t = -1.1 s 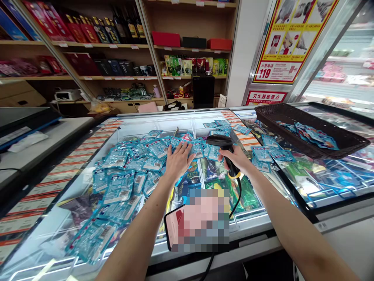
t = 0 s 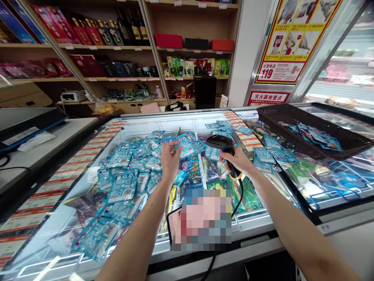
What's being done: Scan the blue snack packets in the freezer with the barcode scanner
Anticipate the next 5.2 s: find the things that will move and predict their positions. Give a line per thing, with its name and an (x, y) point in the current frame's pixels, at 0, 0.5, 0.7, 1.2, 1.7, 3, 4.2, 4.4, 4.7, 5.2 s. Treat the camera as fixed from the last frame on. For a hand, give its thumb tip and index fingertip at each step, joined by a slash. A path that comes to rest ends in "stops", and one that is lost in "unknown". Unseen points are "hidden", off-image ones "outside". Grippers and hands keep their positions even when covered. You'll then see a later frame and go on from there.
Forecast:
black barcode scanner: (223, 146) (220, 148) (219, 149) (216, 152) (217, 151) (223, 146) (218, 149) stops
blue snack packet: (183, 146) (179, 144) (179, 144) (179, 144) (179, 144) (165, 150) hidden hidden hidden hidden
blue snack packet: (199, 147) (199, 147) (199, 147) (199, 147) (199, 147) (198, 150) (183, 142) stops
left hand: (182, 147)/(178, 142) (179, 147)/(171, 143) (178, 146)/(169, 142) (178, 147)/(170, 142) (178, 147)/(169, 140) (197, 156)/(194, 145) (182, 145)/(179, 148) stops
right hand: (222, 155)/(222, 160) (219, 157)/(219, 161) (218, 160)/(218, 162) (217, 163)/(218, 165) (217, 162)/(217, 164) (222, 155)/(224, 160) (218, 160)/(219, 161) stops

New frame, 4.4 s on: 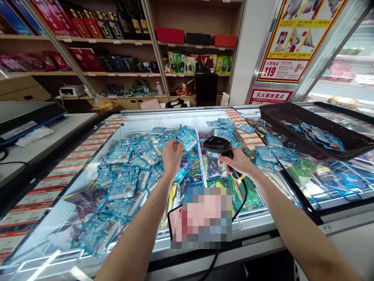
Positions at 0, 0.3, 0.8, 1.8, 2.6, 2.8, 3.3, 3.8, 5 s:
black barcode scanner: (220, 148) (220, 148) (219, 149) (223, 148) (235, 151) (236, 146) (238, 146) (226, 147) (211, 147)
blue snack packet: (186, 139) (186, 139) (187, 139) (187, 137) (153, 156) hidden hidden hidden hidden
blue snack packet: (217, 152) (217, 152) (217, 152) (217, 152) (217, 152) (217, 152) (218, 144) (189, 136) (188, 139)
left hand: (183, 143)/(181, 146) (183, 143)/(181, 146) (183, 143)/(181, 147) (181, 143)/(178, 145) (160, 153)/(155, 149) (180, 150)/(177, 144) (226, 151)/(216, 137) (191, 140)/(186, 140) (190, 143)/(184, 141)
right hand: (221, 159)/(220, 160) (220, 159)/(221, 160) (219, 161)/(220, 162) (223, 157)/(223, 160) (234, 157)/(232, 160) (233, 152)/(233, 158) (236, 152)/(236, 158) (225, 156)/(226, 158) (210, 156)/(213, 159)

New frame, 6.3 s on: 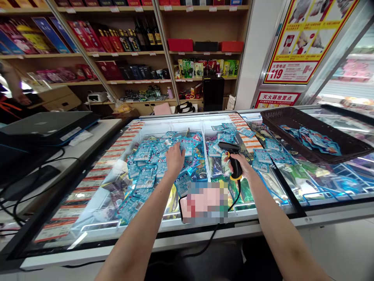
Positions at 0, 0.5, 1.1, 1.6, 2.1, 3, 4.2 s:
black barcode scanner: (231, 151) (230, 153) (233, 150) (238, 146) (230, 145) (218, 151) (222, 149)
blue snack packet: hidden hidden (218, 146) (220, 142) (201, 139) (195, 139) hidden
left hand: (186, 150)/(182, 143) (187, 166)/(188, 153) (198, 162)/(199, 159) (223, 146)/(216, 140) (200, 142)/(196, 141) (197, 143)/(194, 142) unknown
right hand: (232, 155)/(227, 155) (231, 155)/(227, 156) (232, 154)/(229, 154) (234, 151)/(234, 150) (228, 150)/(226, 149) (218, 159)/(220, 160) (221, 156)/(222, 157)

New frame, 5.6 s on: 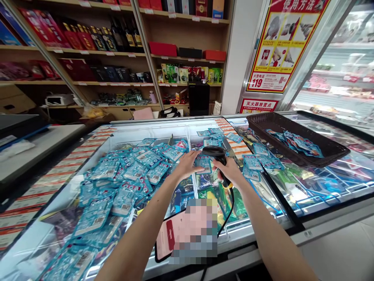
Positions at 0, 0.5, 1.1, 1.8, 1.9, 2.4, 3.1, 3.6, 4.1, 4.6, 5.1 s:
black barcode scanner: (216, 155) (214, 156) (212, 158) (213, 159) (213, 159) (213, 158) (213, 158) (209, 160) (206, 163) (210, 160) (218, 157)
blue snack packet: (202, 163) (183, 157) (183, 158) (185, 164) (185, 164) (185, 164) (184, 161) (178, 155) (179, 155) (168, 158) hidden
left hand: (204, 169)/(202, 152) (184, 159)/(180, 146) (184, 160)/(179, 145) (184, 229)/(193, 178) (184, 234)/(194, 180) (185, 236)/(196, 183) (190, 165)/(181, 154) (176, 155)/(172, 148) (174, 155)/(171, 148) (165, 152)/(164, 143) (173, 161)/(169, 152)
right hand: (214, 162)/(215, 165) (213, 164)/(215, 166) (211, 167)/(213, 169) (212, 167)/(214, 169) (212, 167)/(214, 169) (212, 166)/(214, 168) (212, 166)/(214, 168) (210, 169)/(211, 170) (208, 175)/(210, 175) (211, 170)/(212, 171) (217, 164)/(217, 166)

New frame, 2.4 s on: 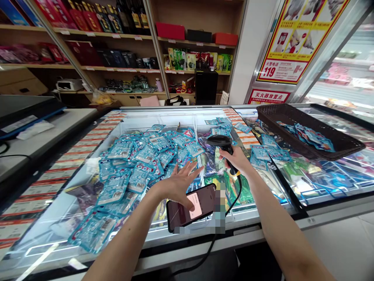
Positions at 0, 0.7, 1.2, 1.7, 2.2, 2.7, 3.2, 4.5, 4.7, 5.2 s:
black barcode scanner: (222, 144) (222, 144) (218, 145) (216, 148) (219, 145) (227, 143) (232, 142) (233, 140) (231, 140) (222, 144)
blue snack packet: (195, 148) (193, 147) (188, 140) (188, 140) (178, 141) hidden hidden hidden hidden hidden
blue snack packet: hidden hidden hidden hidden hidden hidden hidden (206, 137) (203, 139) (184, 135)
left hand: (195, 211)/(205, 167) (198, 150)/(189, 139) (185, 140)/(181, 133) (184, 139)/(181, 134) (175, 136)/(174, 128) (183, 145)/(178, 137) (185, 142)/(183, 134) (205, 142)/(202, 130) (204, 145)/(201, 132) (183, 137)/(177, 136)
right hand: (221, 152)/(222, 154) (221, 151)/(222, 154) (219, 154)/(220, 155) (217, 159)/(219, 160) (220, 155)/(221, 157) (225, 149)/(226, 152) (229, 147)/(229, 150) (230, 147)/(231, 150) (228, 148)/(230, 153) (222, 153)/(223, 156)

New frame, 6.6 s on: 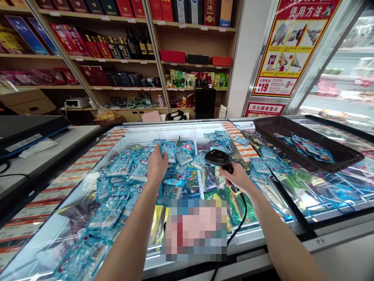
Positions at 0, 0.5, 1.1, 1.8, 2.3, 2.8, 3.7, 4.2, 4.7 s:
black barcode scanner: (220, 160) (221, 159) (220, 156) (218, 158) (217, 158) (217, 159) (223, 158) (226, 157) (235, 150)
blue snack packet: (199, 162) (200, 160) (198, 153) (193, 149) (193, 150) (193, 150) (186, 152) hidden hidden
left hand: (166, 153)/(162, 145) (199, 160)/(196, 153) (198, 156)/(193, 155) (193, 152)/(186, 155) (192, 152)/(185, 156) (192, 152)/(186, 156) (186, 157)/(182, 147) (187, 173)/(191, 164) (198, 162)/(195, 152)

